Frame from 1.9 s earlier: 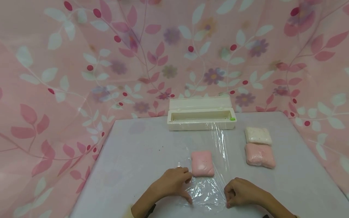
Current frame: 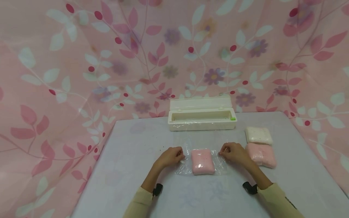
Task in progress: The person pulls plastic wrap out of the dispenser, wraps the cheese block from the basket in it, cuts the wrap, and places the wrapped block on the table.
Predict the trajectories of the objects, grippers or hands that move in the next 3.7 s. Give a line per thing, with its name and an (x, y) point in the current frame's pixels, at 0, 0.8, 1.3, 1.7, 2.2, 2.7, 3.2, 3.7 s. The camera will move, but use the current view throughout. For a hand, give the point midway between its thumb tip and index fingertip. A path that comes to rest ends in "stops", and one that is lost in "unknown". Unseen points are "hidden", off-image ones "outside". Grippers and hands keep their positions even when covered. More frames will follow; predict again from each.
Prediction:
pink square block: (203, 162) (202, 161) (203, 159) (202, 143) (201, 137) stops
clear plastic wrap sheet: (202, 156) (203, 155) (203, 152) (202, 140) (201, 135) stops
left hand: (182, 158) (194, 171) (194, 166) (193, 142) (191, 132) (191, 131) (191, 131) (191, 127)
right hand: (220, 154) (213, 162) (211, 162) (209, 142) (207, 132) (223, 122) (230, 119) (230, 120)

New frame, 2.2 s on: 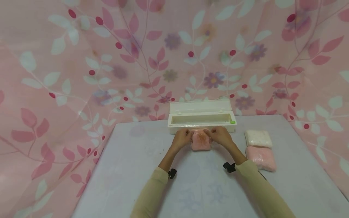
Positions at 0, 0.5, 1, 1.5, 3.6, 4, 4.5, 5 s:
green cutter slider: (232, 122) (232, 122) (232, 122) (232, 122) hidden (171, 124) stops
right hand: (207, 135) (223, 125) (229, 122) (229, 123) (229, 123) (229, 123) (225, 123) (223, 126)

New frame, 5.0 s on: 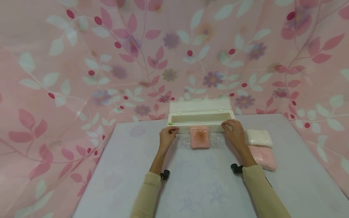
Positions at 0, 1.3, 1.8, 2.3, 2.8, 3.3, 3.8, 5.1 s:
pink square block: (200, 138) (200, 138) (200, 142) (201, 143) (200, 151) (199, 169) (199, 174) (201, 173)
clear plastic wrap sheet: (200, 137) (200, 141) (200, 142) (201, 143) (200, 151) (200, 171) (199, 175) (201, 172)
left hand: (177, 130) (185, 143) (184, 143) (185, 143) (189, 142) (200, 155) (203, 161) (196, 190)
right hand: (222, 126) (215, 142) (215, 141) (215, 145) (210, 160) (204, 186) (201, 193) (203, 193)

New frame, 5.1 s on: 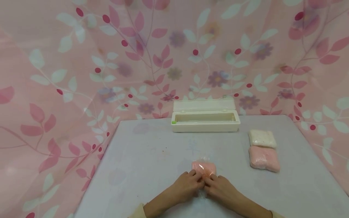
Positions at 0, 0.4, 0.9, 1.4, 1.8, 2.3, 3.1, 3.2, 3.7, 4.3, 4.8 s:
left hand: (198, 189) (198, 187) (197, 175) (199, 174) (201, 182) (202, 183) (215, 184) (215, 185) (199, 179) (201, 176) (203, 171)
right hand: (206, 192) (206, 190) (209, 177) (207, 175) (204, 179) (206, 179) (218, 162) (219, 162) (219, 162) (218, 165) (215, 171)

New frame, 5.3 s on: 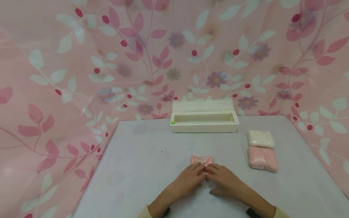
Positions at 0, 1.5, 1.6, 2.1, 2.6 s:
left hand: (203, 181) (200, 172) (199, 175) (197, 174) (197, 162)
right hand: (206, 186) (204, 175) (205, 176) (208, 174) (211, 164)

